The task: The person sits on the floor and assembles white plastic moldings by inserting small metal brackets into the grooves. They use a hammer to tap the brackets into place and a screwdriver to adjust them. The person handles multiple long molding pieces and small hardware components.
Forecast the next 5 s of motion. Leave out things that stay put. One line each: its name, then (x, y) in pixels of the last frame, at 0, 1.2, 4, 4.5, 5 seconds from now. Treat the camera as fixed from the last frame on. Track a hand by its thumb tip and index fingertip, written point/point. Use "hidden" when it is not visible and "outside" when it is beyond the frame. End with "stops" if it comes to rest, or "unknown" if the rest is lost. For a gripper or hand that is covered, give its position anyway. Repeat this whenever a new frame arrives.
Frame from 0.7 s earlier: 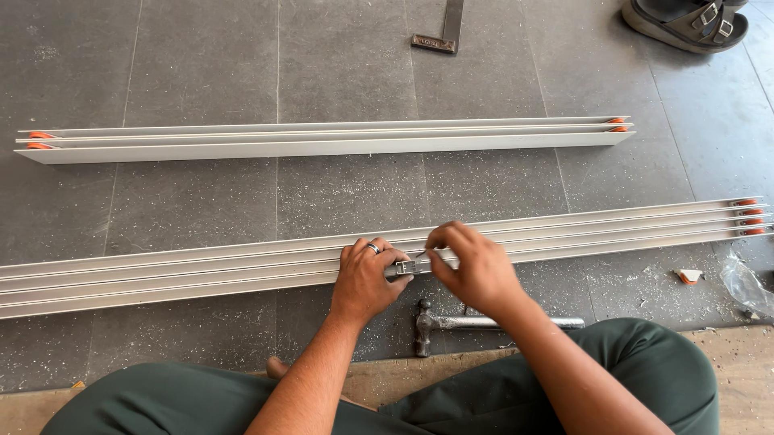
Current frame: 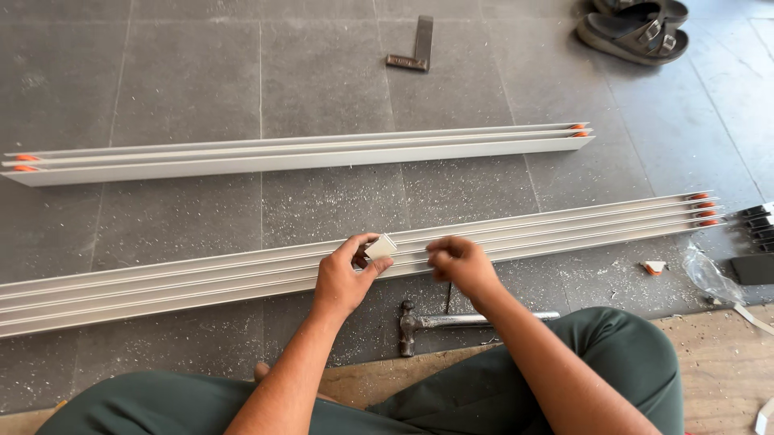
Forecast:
small metal bracket: (379, 249) (407, 277) hidden (427, 242) (400, 245)
left hand: (392, 261)/(378, 237) (415, 291)/(412, 265) unknown
right hand: (434, 254)/(429, 251) (426, 290)/(419, 263) unknown

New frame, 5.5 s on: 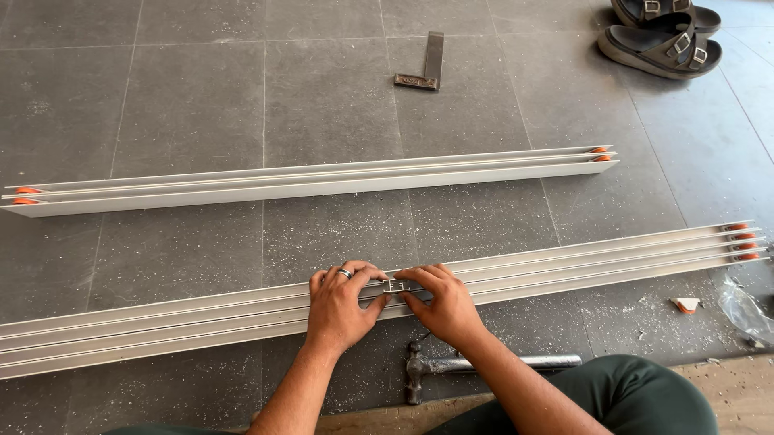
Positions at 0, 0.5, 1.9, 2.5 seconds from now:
right hand: (403, 295)/(398, 274) (420, 292)/(402, 267) (425, 289)/(406, 269) (409, 297)/(404, 272)

